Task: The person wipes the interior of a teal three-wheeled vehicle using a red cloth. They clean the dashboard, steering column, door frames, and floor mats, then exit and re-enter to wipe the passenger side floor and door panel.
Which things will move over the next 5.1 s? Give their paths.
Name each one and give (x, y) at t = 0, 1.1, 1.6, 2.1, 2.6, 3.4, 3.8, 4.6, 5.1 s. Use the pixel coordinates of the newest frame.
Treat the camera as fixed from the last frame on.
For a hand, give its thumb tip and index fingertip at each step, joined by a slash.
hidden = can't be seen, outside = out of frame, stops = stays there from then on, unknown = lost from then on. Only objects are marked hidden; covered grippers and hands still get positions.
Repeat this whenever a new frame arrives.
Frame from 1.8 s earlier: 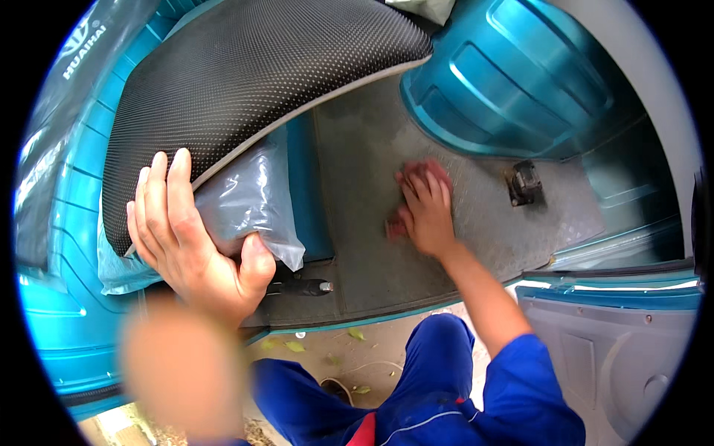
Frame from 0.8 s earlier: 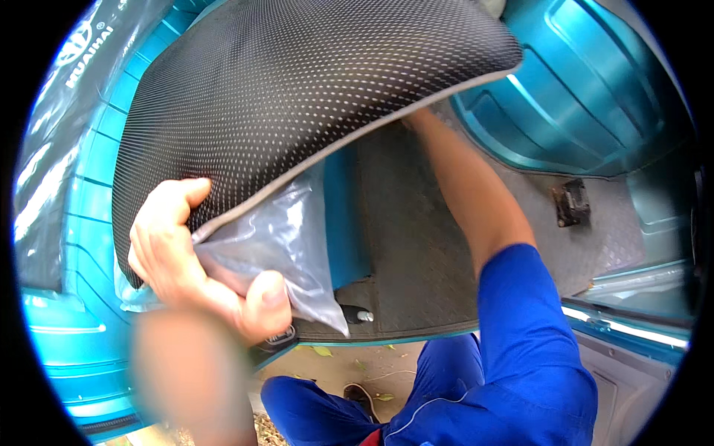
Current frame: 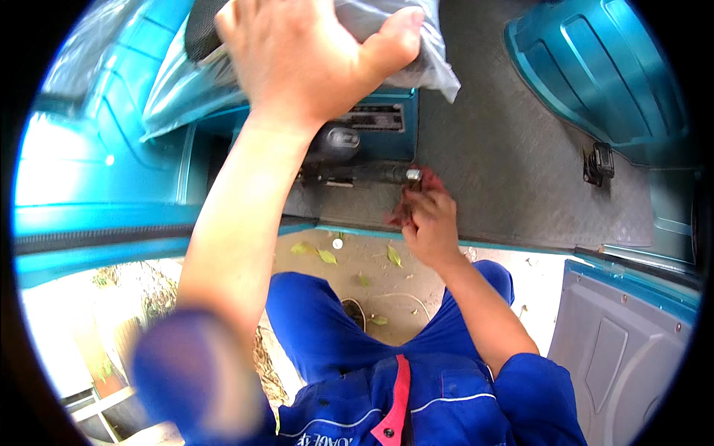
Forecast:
red cloth: (417, 195) (462, 51) (558, 140) (610, 150) (615, 208) (561, 178) (362, 287) (325, 215) (452, 226)
left hand: (413, 19)/outside (382, 29)/outside (359, 20)/outside (357, 23)/outside (366, 25)/outside (403, 18)/outside (388, 5)/outside (337, 8)/outside (328, 6)/outside
right hand: (407, 221)/(403, 210) (446, 68)/(454, 47) (553, 148)/(563, 152) (619, 158)/(627, 164) (603, 203)/(611, 205) (558, 175)/(559, 173) (371, 282)/(382, 276) (312, 255)/(314, 247) (437, 252)/(447, 244)

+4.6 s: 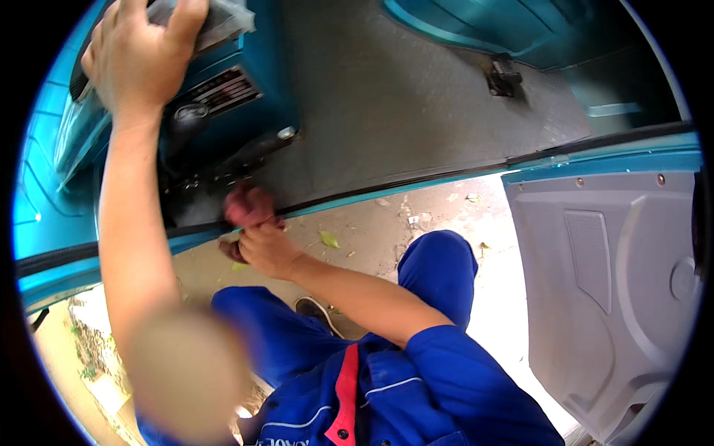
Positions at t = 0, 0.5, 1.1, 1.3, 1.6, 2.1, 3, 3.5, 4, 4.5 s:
red cloth: (248, 212) (374, 182) (438, 182) (495, 229) (457, 209) (499, 266) (590, 285) (591, 264) (591, 260) (552, 298)
left hand: (195, 1)/outside (196, 6)/outside (197, 11)/outside (193, 9)/outside (465, 263)/(465, 157) (498, 261)/(503, 227) (631, 241)/(646, 241) (625, 213)/(632, 212) (630, 214)/(637, 216) (623, 232)/(628, 232)
right hand: (246, 255)/(247, 248) (368, 213)/(375, 202) (458, 196)/(462, 190) (519, 233)/(526, 220) (477, 214)/(457, 210) (523, 275)/(509, 264) (551, 310)/(551, 300) outside/(593, 432) stops

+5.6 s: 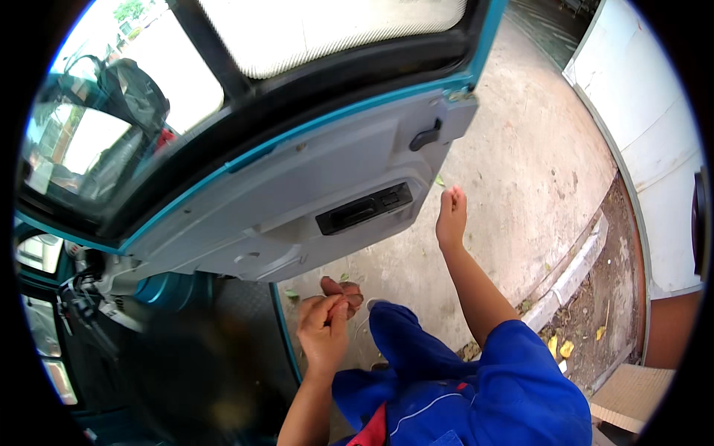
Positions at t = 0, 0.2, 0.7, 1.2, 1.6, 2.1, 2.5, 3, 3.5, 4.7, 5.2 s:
red cloth: (343, 295) (376, 320) (508, 237) (572, 151) (539, 62) (503, 7) outside outside outside outside outside
left hand: (343, 304)/(338, 298) (383, 332)/(387, 331) (507, 201)/(500, 192) (450, 157)/(428, 154) (433, 119)/(417, 125) (410, 50)/(397, 58) (427, 37)/(421, 46) outside outside outside outside
right hand: (441, 196)/(444, 191) (415, 316)/(416, 286) (511, 249)/(497, 244) (566, 141)/(563, 143) (547, 61)/(541, 72) outside outside outside outside outside outside

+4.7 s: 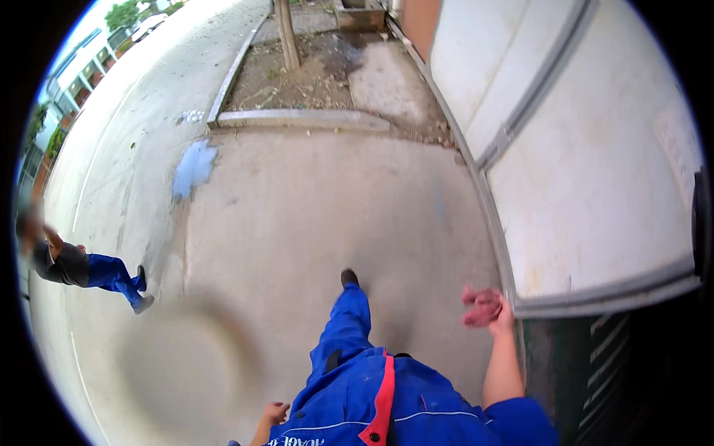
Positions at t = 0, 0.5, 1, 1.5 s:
red cloth: (481, 307) (470, 219) (457, 104) (443, 50)
left hand: (289, 402)/(283, 401) (289, 138)/(283, 139) (333, 165)/(327, 175) (320, 83)/(313, 87)
right hand: (501, 296)/(493, 290) (475, 209)/(463, 211) (446, 62)/(441, 67) (452, 44)/(451, 48)

